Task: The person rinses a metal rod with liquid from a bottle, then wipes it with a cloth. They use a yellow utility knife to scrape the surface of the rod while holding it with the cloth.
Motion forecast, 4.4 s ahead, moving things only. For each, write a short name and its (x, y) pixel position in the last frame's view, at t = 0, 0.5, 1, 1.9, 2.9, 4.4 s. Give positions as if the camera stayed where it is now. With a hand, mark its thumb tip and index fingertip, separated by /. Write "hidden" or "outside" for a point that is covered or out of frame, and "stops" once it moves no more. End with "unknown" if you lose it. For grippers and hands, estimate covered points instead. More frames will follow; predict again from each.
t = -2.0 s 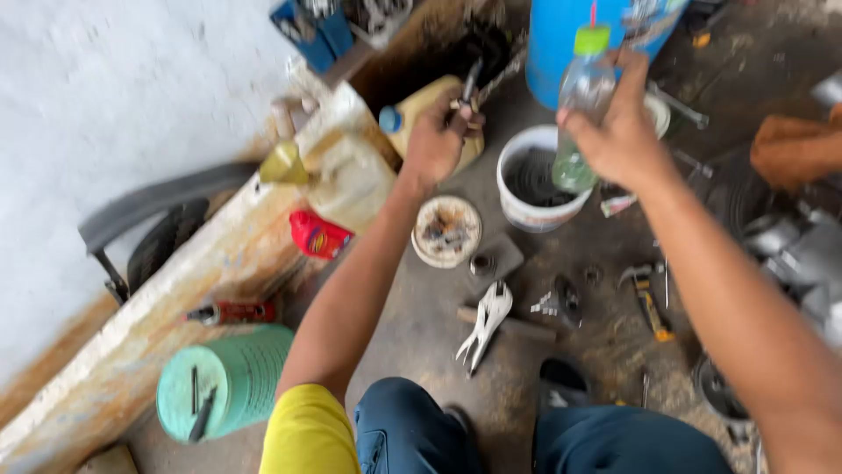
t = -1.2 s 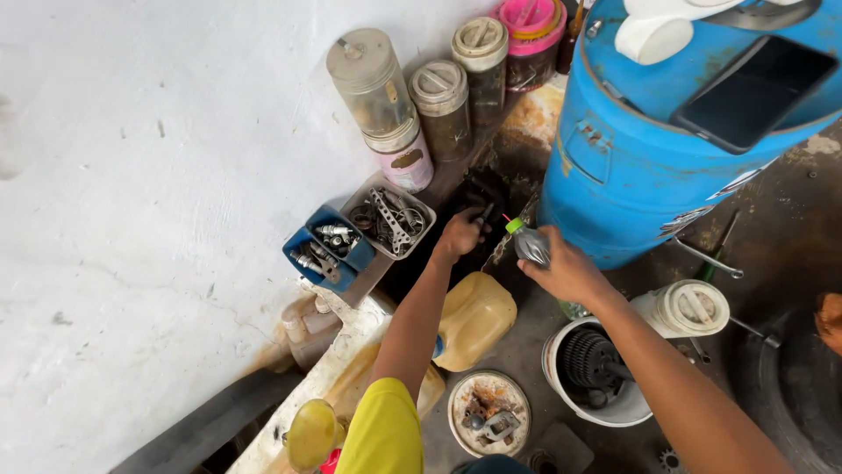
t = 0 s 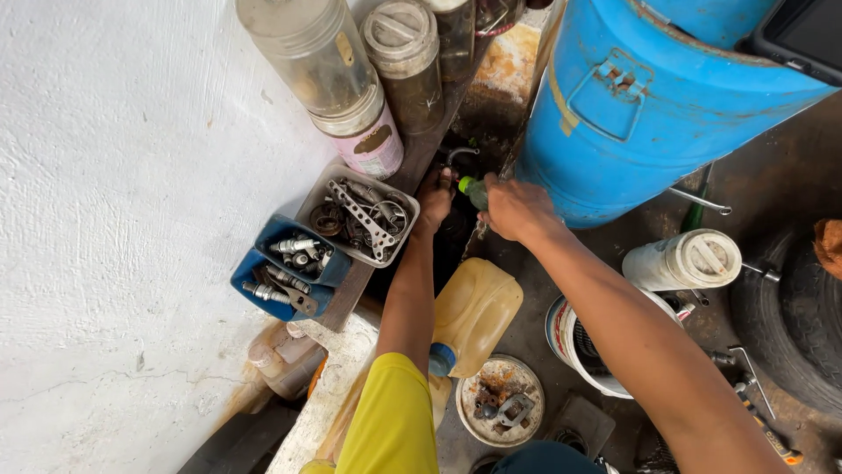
metal rod with curved lever end: (450, 167) (448, 168) (443, 178) (449, 167) (446, 175) (475, 164)
clear squirt bottle with green cap: (487, 199) (486, 193) (483, 203) (489, 191) (491, 199) (536, 194)
left hand: (444, 170)/(453, 179) (440, 172)/(453, 178) (436, 169)/(451, 169) (442, 180)/(453, 178) (442, 182)/(449, 184) (464, 183)/(468, 176)
right hand: (486, 216)/(496, 185) (486, 210)/(497, 177) (483, 217)/(490, 183) (485, 210)/(495, 174) (491, 213)/(498, 181) (514, 212)/(531, 165)

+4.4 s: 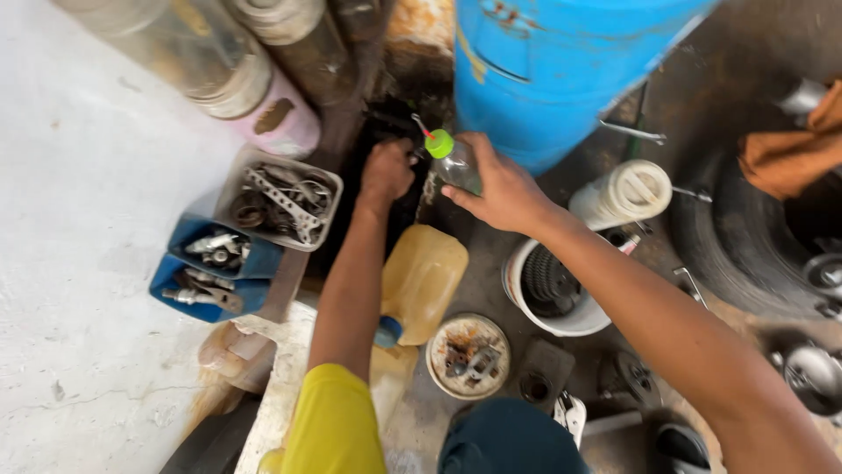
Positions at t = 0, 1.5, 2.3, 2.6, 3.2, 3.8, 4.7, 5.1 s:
metal rod with curved lever end: (417, 142) (740, 371) (803, 361) (810, 451) outside outside hidden hidden
clear squirt bottle with green cap: (462, 169) (698, 351) stops
orange cloth: (793, 151) (793, 151) outside outside outside outside outside outside
left hand: (409, 163)/(412, 156) (747, 395)/(735, 397) (803, 378)/(801, 377) outside outside outside outside outside/(712, 473)
right hand: (446, 189)/(458, 138) (671, 286)/(668, 253) (775, 243)/(779, 242) outside outside outside outside outside

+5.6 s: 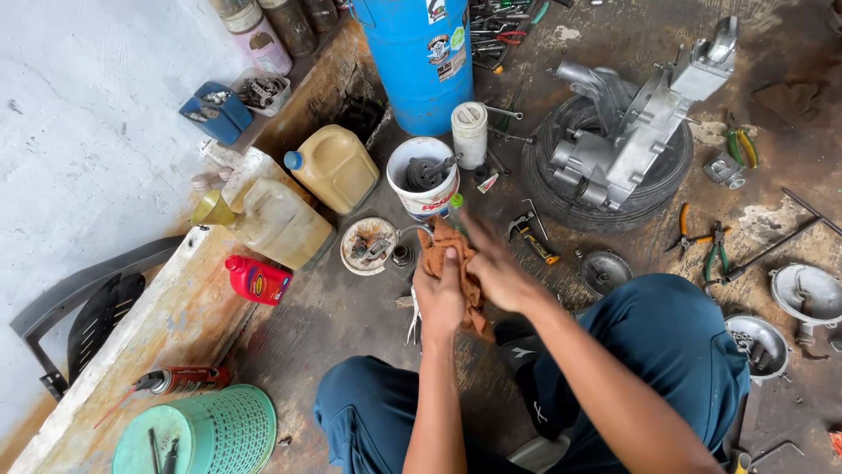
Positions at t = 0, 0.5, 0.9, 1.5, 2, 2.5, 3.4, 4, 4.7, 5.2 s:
metal rod with curved lever end: (418, 234) (496, 202) (524, 215) (543, 202) (557, 203) (562, 191) (547, 178) (522, 219) (531, 218) (526, 227)
orange cloth: (450, 263) (478, 244) (515, 248) (524, 231) (529, 211) (527, 212) (463, 163) (523, 195) (514, 207) (512, 218)
left hand: (451, 254)/(444, 240) (492, 250)/(474, 231) (517, 254)/(508, 236) (536, 240)/(521, 218) (521, 232)/(519, 206) (527, 233)/(519, 214) (460, 183)/(453, 161) (514, 180)/(514, 194) (498, 217)/(509, 197) (516, 223)/(514, 211)
right hand: (467, 253)/(455, 203) (493, 213)/(487, 197) (531, 225)/(523, 219) (541, 209)/(538, 187) (580, 177)/(570, 168) (600, 152)/(570, 159) (554, 191)/(547, 172) (532, 226)/(522, 224) (541, 226)/(538, 214) (536, 238)/(535, 232)

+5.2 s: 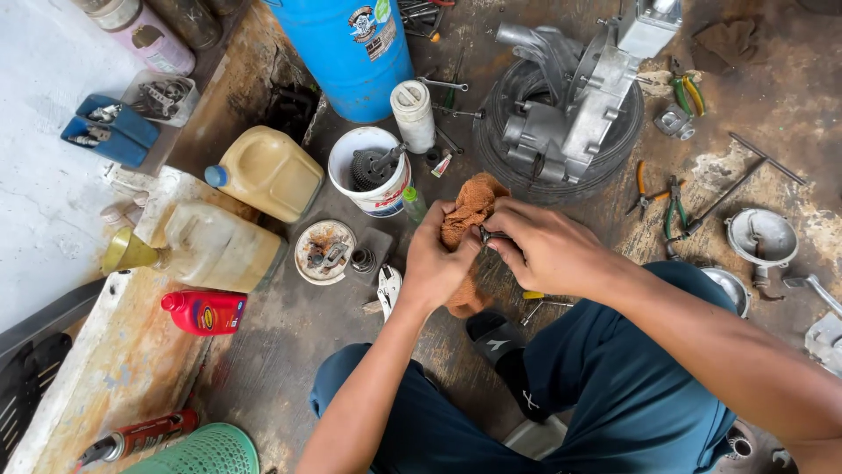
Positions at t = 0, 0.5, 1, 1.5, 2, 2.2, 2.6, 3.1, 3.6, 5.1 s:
metal rod with curved lever end: (484, 234) (485, 224) (497, 203) (489, 212) (518, 189) (529, 210) (504, 212) (471, 203) (509, 231) (442, 204)
orange cloth: (468, 224) (428, 224) (413, 211) (462, 239) (429, 219) (442, 215) (489, 247) (459, 240) (490, 244) (428, 200)
left hand: (473, 230)/(470, 215) (403, 188)/(385, 197) (392, 208)/(400, 193) (424, 188)/(452, 223) (390, 189)/(408, 183) (406, 193)/(422, 183) (535, 250)/(503, 220) (486, 243)/(459, 231) (504, 279)/(483, 263) (417, 225)/(411, 189)
right hand: (498, 245)/(496, 239) (500, 232)/(494, 219) (519, 214)/(512, 194) (503, 220)/(498, 204) (527, 189)/(508, 174) (526, 185)/(507, 166) (507, 202)/(508, 179) (547, 198)/(540, 216) (558, 209)/(541, 157) (500, 217)/(495, 233)

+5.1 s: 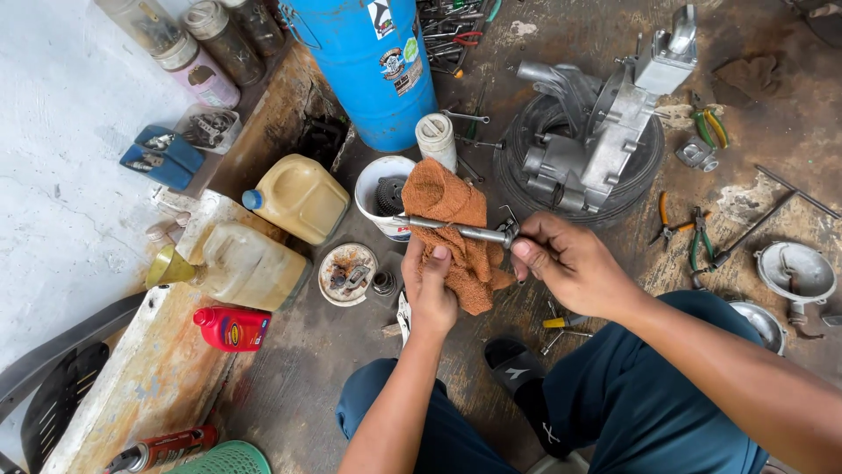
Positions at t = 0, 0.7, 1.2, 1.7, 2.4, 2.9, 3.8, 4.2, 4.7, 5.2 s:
metal rod with curved lever end: (467, 230) (466, 243) (466, 262) (466, 245) (490, 236) (511, 256) (535, 239) (582, 241) (529, 288) (475, 309)
orange cloth: (454, 226) (446, 244) (454, 241) (441, 243) (374, 238) (463, 260) (489, 276) (511, 321) (540, 373) (495, 354)
left hand: (444, 250)/(438, 217) (449, 248)/(458, 245) (449, 279)/(450, 251) (429, 255)/(396, 204) (359, 252)/(345, 213) (466, 277)/(463, 246) (484, 282)/(477, 265) (501, 285)/(492, 321) (527, 301)/(554, 282) (488, 324)/(501, 321)
right hand: (522, 243)/(517, 258) (511, 278)/(525, 271) (523, 279)/(531, 282) (528, 257)/(525, 273) (554, 231)/(551, 250) (555, 232)/(554, 262) (540, 231)/(528, 238) (585, 251)/(604, 230) (542, 293)/(554, 301) (555, 343)/(545, 324)

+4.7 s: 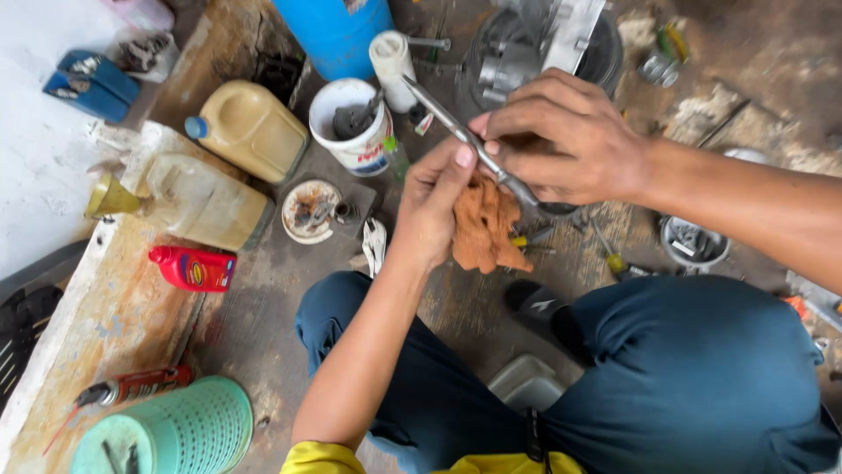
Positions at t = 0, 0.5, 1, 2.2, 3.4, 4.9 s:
metal rod with curved lever end: (474, 142) (432, 195) (424, 184) (436, 177) (457, 193) (454, 191)
orange cloth: (487, 226) (454, 236) (449, 230) (442, 216) (379, 233) (369, 239)
yellow utility knife: (530, 238) (530, 238) (511, 226) (414, 49) (413, 43) (398, 47)
left hand: (470, 152)/(500, 136) (445, 207)/(459, 205) (437, 205)/(454, 201) (444, 214)/(442, 194) (446, 221)/(440, 201) (437, 218)/(433, 197)
right hand: (487, 146)/(500, 156) (524, 252)/(514, 235) (515, 252)/(519, 234) (507, 170)/(510, 125) (481, 189)/(499, 185) (471, 182)/(498, 188)

